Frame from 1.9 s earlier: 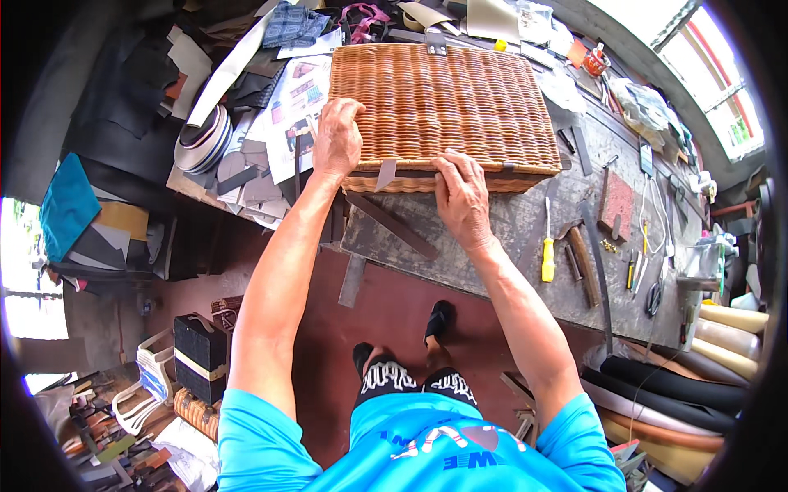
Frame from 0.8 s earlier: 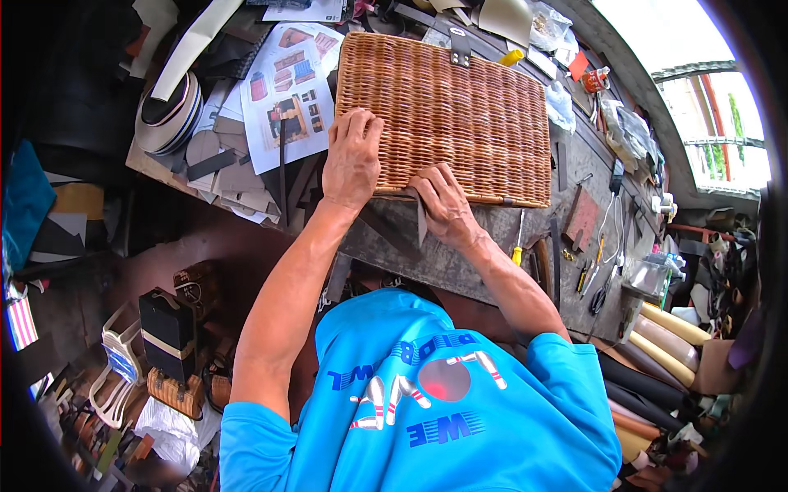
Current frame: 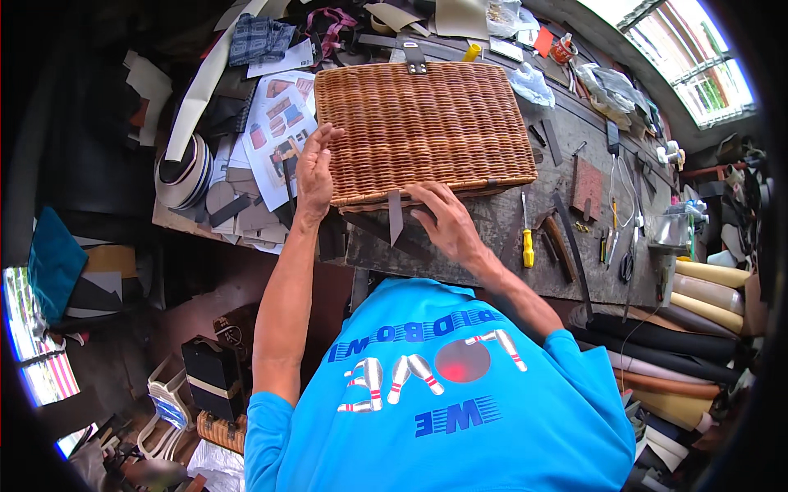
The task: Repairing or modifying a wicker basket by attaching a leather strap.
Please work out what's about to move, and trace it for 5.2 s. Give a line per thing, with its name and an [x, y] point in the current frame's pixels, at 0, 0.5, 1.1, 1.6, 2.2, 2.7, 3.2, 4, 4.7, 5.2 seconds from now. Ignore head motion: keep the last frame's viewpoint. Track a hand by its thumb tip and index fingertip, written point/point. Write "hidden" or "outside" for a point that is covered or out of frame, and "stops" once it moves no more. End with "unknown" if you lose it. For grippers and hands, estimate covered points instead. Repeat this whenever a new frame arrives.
short brown leather strap: [395, 216] [396, 196] [396, 172] hidden hidden hidden hidden hidden hidden hidden
yellow-handled screwdriver: [527, 236] [527, 236] [527, 236] [519, 243] [509, 251] [443, 243] [439, 243] [423, 246] [416, 238] [423, 242]
left hand: [327, 151]/[334, 124] [333, 154]/[344, 129] [371, 175]/[377, 145] [368, 159]/[373, 131] [383, 179]/[384, 139] [390, 186]/[388, 141] [381, 182]/[379, 142] [385, 184]/[384, 146] [355, 168]/[376, 159] [379, 185]/[390, 161]
right hand: [414, 215]/[413, 193] [400, 196]/[397, 200] [407, 187]/[398, 154] [486, 217]/[491, 203] [505, 280]/[516, 264] [455, 275]/[458, 254] [447, 274]/[454, 254] [426, 272]/[429, 242] [415, 253]/[422, 229] [437, 251]/[437, 220]

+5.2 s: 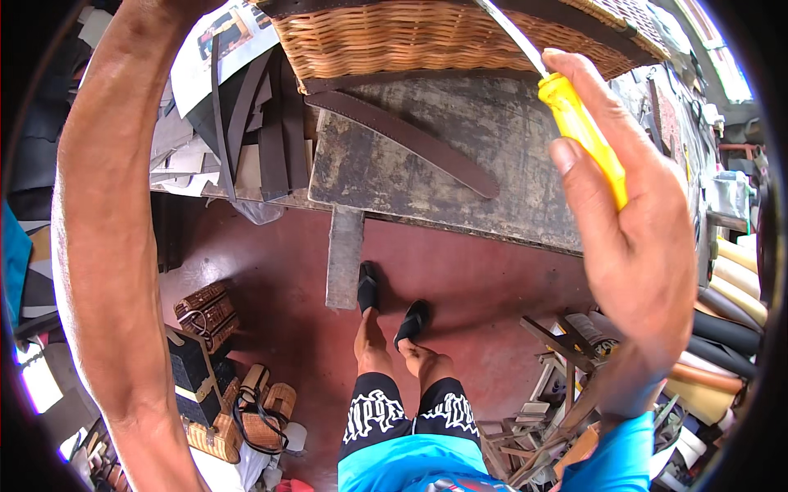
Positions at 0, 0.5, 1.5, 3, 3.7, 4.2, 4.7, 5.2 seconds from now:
yellow-handled screwdriver: [558, 93] [683, 24] [620, 49] [562, 128] [628, 54] [612, 74] [600, 76] [594, 77]
right hand: [594, 132]/[583, 47] [496, 3]/outside [639, 95]/[592, 27] [559, 179]/[565, 110] [683, 157]/[680, 106] [668, 145]/[659, 90] [667, 162]/[660, 106] [668, 182]/[660, 128]

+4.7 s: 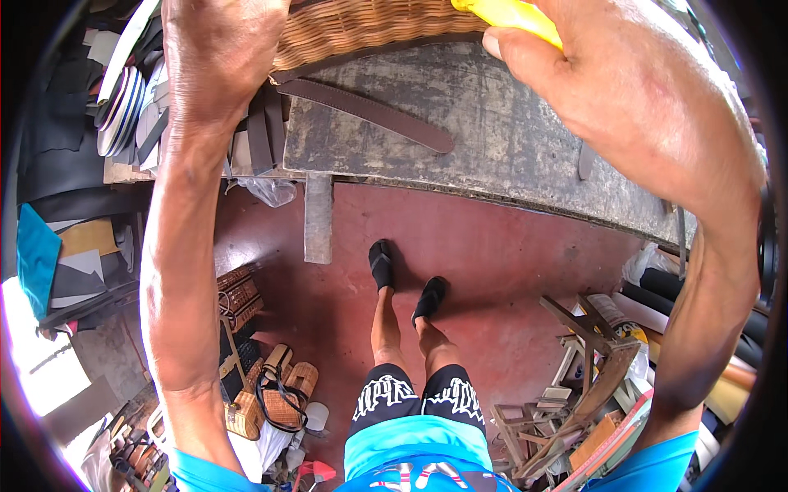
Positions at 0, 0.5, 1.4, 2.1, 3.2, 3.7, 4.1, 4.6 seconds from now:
yellow-handled screwdriver: [502, 12] [497, 15] [442, 10] [472, 42] outside outside outside outside
left hand: outside outside [311, 9]/outside [341, 29]/outside [326, 56]/outside [329, 46]/outside stops
right hand: [609, 83]/[585, 26] [617, 107]/[594, 49] [487, 66]/outside [519, 112]/[491, 10] outside unknown

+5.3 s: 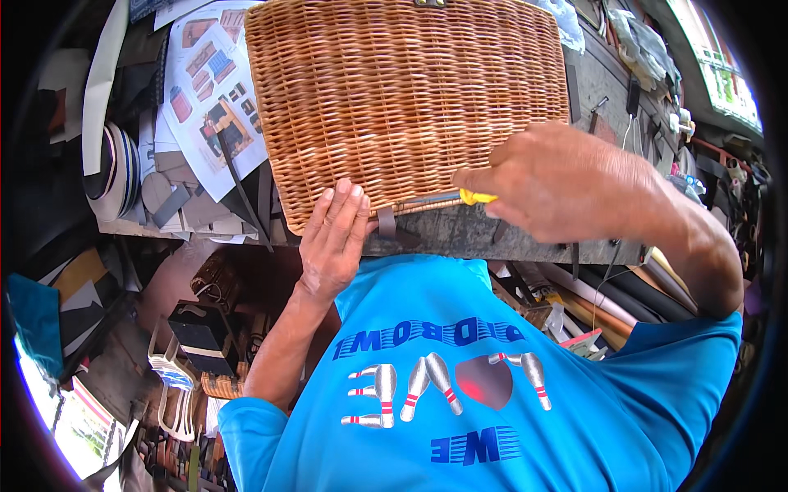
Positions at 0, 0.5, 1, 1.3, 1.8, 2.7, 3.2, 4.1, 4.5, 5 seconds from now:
yellow-handled screwdriver: [463, 197] [478, 223] [479, 218] [480, 214] [479, 211] [475, 203] [475, 200] [471, 188] stops
left hand: [367, 219]/[369, 197] [363, 219]/[370, 196] [370, 221]/[380, 207] [381, 234]/[390, 212] [390, 231]/[399, 209] [403, 227]/[394, 206] [401, 225]/[389, 206] [379, 222]/[382, 215] [389, 217]/[383, 213] [391, 213]/[384, 210]
right hand: [503, 203]/[495, 188] [501, 245]/[489, 213] [502, 234]/[483, 200] [504, 230]/[490, 205] [505, 226]/[487, 202] [500, 221]/[482, 187] [498, 216]/[481, 182] [493, 206]/[484, 178] [498, 208]/[482, 177] [499, 205]/[483, 175]

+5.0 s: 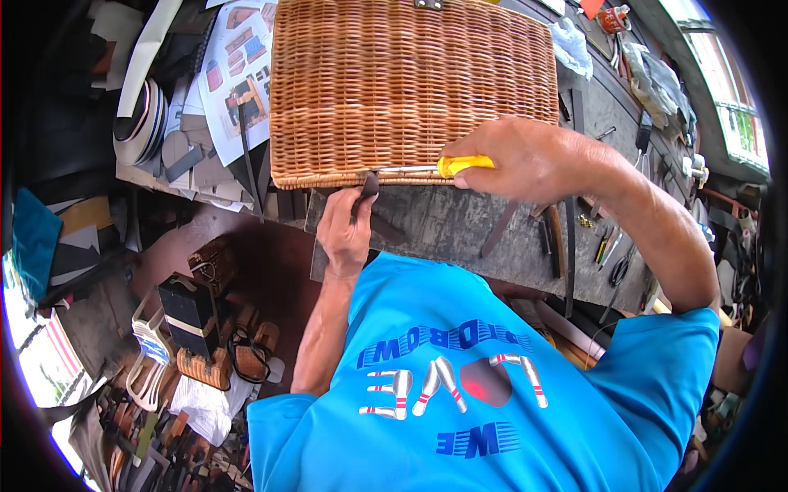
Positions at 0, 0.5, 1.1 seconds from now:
right hand: [467, 178]/[458, 156] [469, 179]/[458, 156] [458, 185]/[451, 170]

